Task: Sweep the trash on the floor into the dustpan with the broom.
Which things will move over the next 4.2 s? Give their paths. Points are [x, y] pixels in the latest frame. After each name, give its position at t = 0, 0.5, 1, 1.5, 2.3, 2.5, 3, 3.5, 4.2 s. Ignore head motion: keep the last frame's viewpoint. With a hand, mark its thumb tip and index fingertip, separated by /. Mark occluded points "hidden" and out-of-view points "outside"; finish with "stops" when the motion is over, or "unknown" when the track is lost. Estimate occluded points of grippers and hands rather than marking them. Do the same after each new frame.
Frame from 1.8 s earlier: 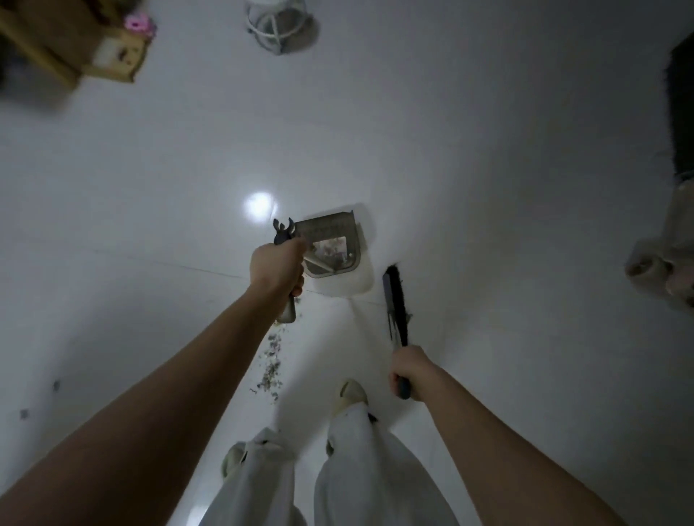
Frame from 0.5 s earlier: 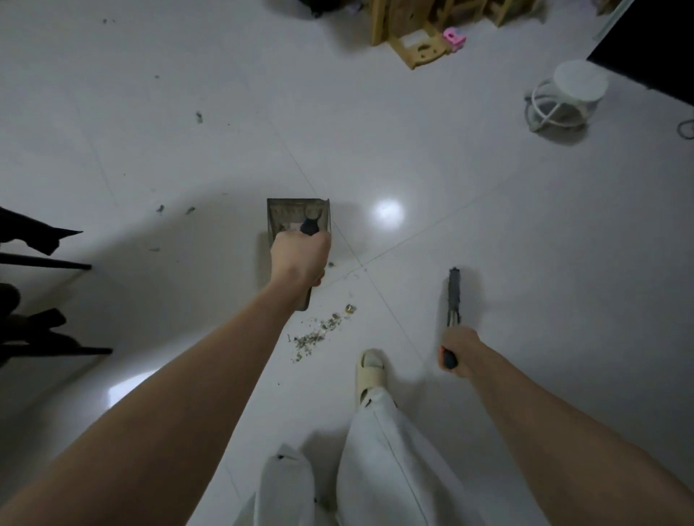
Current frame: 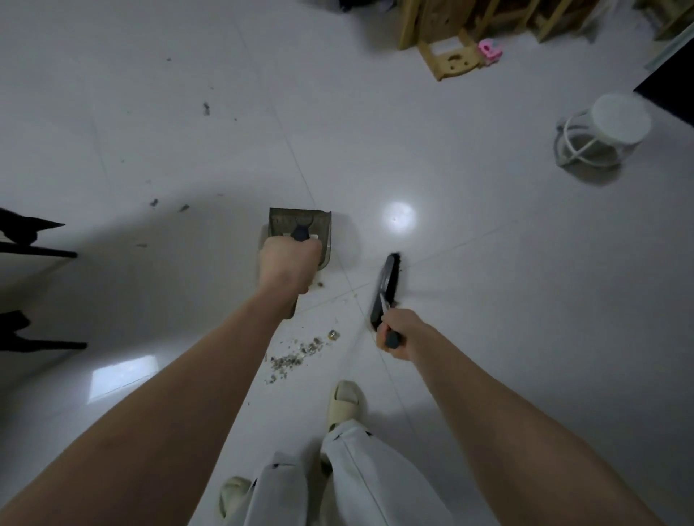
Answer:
long-handled gray dustpan: [300, 229] [313, 195] [317, 224] [197, 356] outside outside outside outside outside
black broom with metal handle: [385, 295] [442, 264] [391, 245] [308, 321] outside outside [180, 399] [214, 428] [335, 504]
pile of small trash scraps: [295, 358] [295, 358] [295, 358] [295, 358] [295, 358] [295, 358] [296, 308] [296, 293] [296, 293]
left hand: [310, 246]/[312, 258] [328, 211]/[334, 220] [307, 223]/[308, 229] [175, 336]/[168, 362] outside outside outside outside outside
right hand: [389, 325]/[381, 320] [426, 311]/[429, 310] [399, 275]/[393, 268] [350, 334]/[350, 343] outside [244, 489]/[248, 482] [238, 344]/[241, 343] [265, 345]/[270, 347] [375, 396]/[371, 402]

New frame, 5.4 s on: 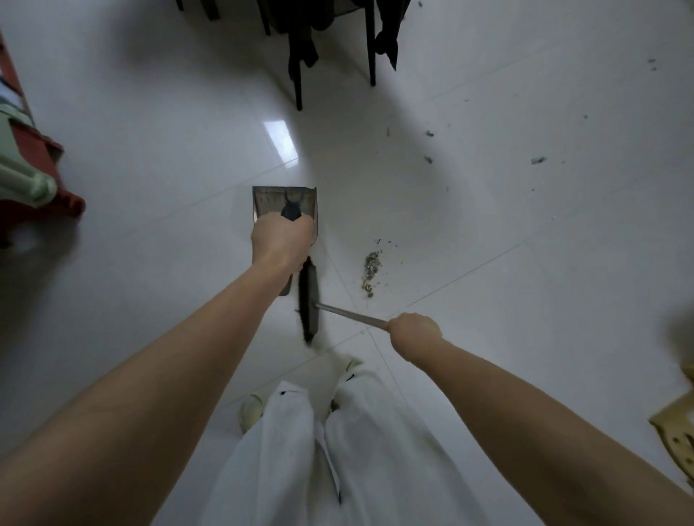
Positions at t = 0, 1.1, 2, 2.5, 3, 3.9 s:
long-handled gray dustpan: [285, 208] [382, 214] [438, 239] [460, 366] outside [534, 368]
black broom with metal handle: [313, 304] [384, 322] [449, 305] [423, 452] outside [418, 474]
left hand: [299, 225]/[301, 233] [393, 231]/[394, 236] [450, 222]/[443, 229] [470, 371]/[456, 373] outside [518, 355]/[518, 353]
right hand: [406, 326]/[397, 324] [483, 374]/[468, 370] [437, 380]/[430, 380] [362, 505]/[354, 509] outside [379, 480]/[378, 472]

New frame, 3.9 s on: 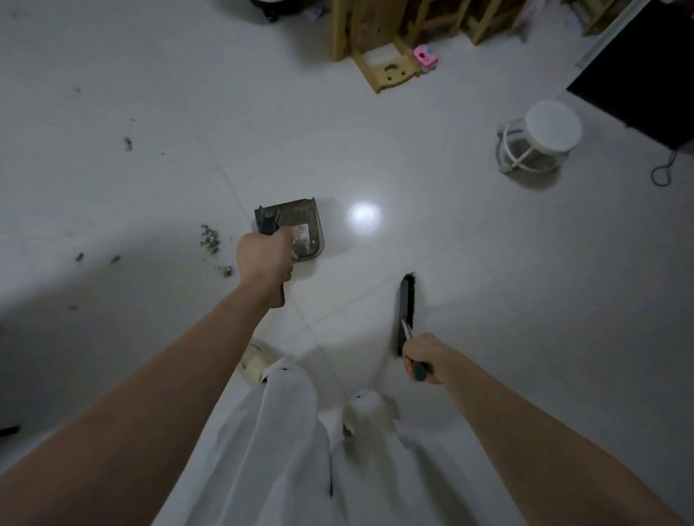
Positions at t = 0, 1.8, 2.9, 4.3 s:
long-handled gray dustpan: [296, 230] [284, 42] [264, 13] outside
black broom with metal handle: [406, 319] [398, 112] [356, 107] [61, 115]
left hand: [287, 240]/[281, 245] [279, 59]/[272, 57] [261, 30]/[260, 29] outside
right hand: [413, 355]/[406, 357] [400, 154]/[397, 143] [365, 135]/[360, 143] [123, 138]/[110, 134]

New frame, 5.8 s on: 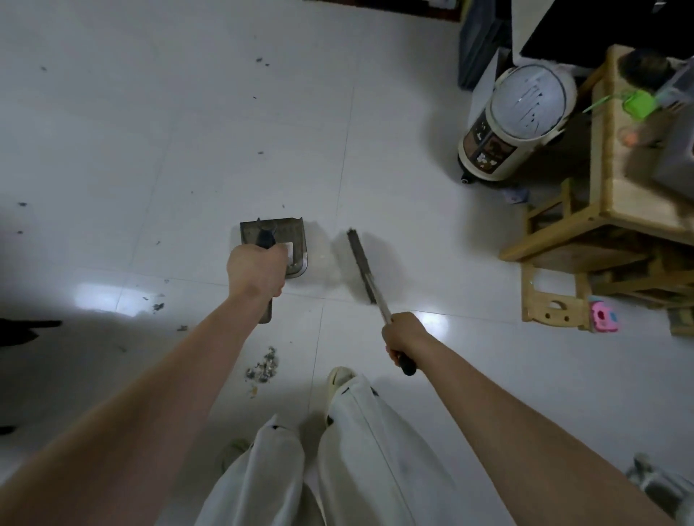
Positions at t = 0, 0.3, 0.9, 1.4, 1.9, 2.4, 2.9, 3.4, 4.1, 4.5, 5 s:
long-handled gray dustpan: [275, 241] [224, 248] [154, 279] [142, 332] outside outside outside outside outside outside [94, 409]
black broom with metal handle: [367, 273] [339, 274] [302, 262] [277, 318] [147, 401] outside outside [142, 513] [203, 417] [267, 460] [205, 295]
pile of small trash scraps: [262, 369] [262, 369] [262, 369] [262, 369] [262, 369] [262, 369] [262, 369] [262, 369] [221, 379] [198, 438] [215, 283]
left hand: [278, 254]/[274, 261] [221, 263]/[212, 272] [173, 285]/[169, 293] [131, 344]/[134, 353] outside outside outside outside outside outside [114, 392]/[122, 388]
right hand: [395, 338]/[386, 343] [347, 326]/[340, 327] [337, 311]/[329, 319] [294, 367]/[293, 365] [229, 419]/[222, 432] outside [182, 496]/[191, 485] [203, 408]/[211, 407] [247, 350]/[244, 349] [296, 361]/[296, 366] [242, 229]/[244, 236]

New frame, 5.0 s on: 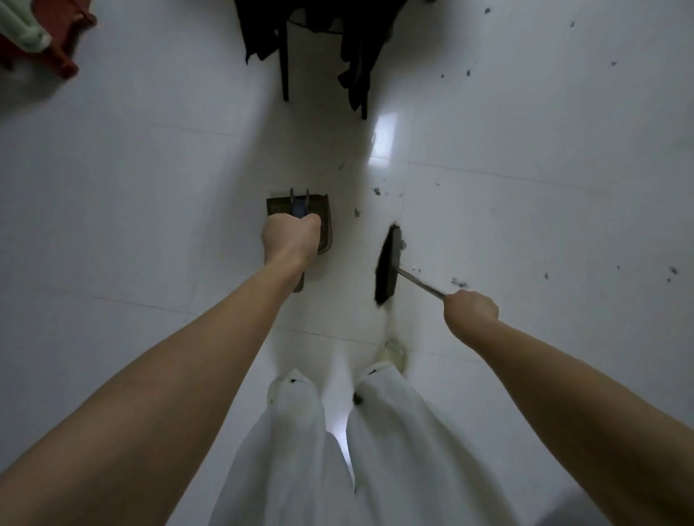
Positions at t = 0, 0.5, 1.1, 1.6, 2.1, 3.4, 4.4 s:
long-handled gray dustpan: [299, 213] [351, 161] [340, 129] [205, 61] [173, 37] [210, 21] [325, 69]
black broom with metal handle: [393, 268] [381, 260] [389, 173] [259, 121] [312, 104] [293, 52] [378, 130]
pile of small trash scraps: [402, 256] [426, 251] stops
left hand: [311, 223]/[314, 231] [358, 172]/[359, 183] [323, 117]/[328, 124] [219, 72]/[221, 74] [227, 24]/[217, 17] [288, 35]/[278, 29] [337, 79]/[340, 83]
right hand: [464, 307]/[455, 303] [465, 284]/[452, 285] [478, 215]/[461, 213] [328, 148]/[325, 154] [360, 125]/[361, 132] [331, 109]/[332, 113] [446, 177]/[433, 178]

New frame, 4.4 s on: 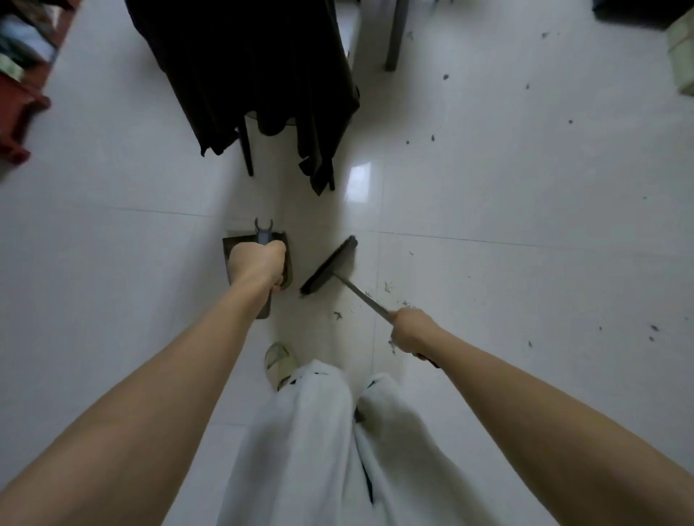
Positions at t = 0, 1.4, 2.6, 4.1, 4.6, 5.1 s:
long-handled gray dustpan: [260, 244] [447, 244] [554, 164] [626, 262] [618, 263] outside
black broom with metal handle: [332, 270] [471, 279] [537, 259] [557, 373] [529, 323] outside
left hand: [275, 249]/[277, 259] [437, 237]/[442, 242] [555, 189]/[552, 187] [615, 254]/[619, 249] [627, 260]/[632, 256] outside
right hand: [407, 328]/[395, 318] [521, 343]/[511, 337] [512, 370]/[507, 369] [496, 424]/[491, 417] [527, 410]/[521, 407] outside

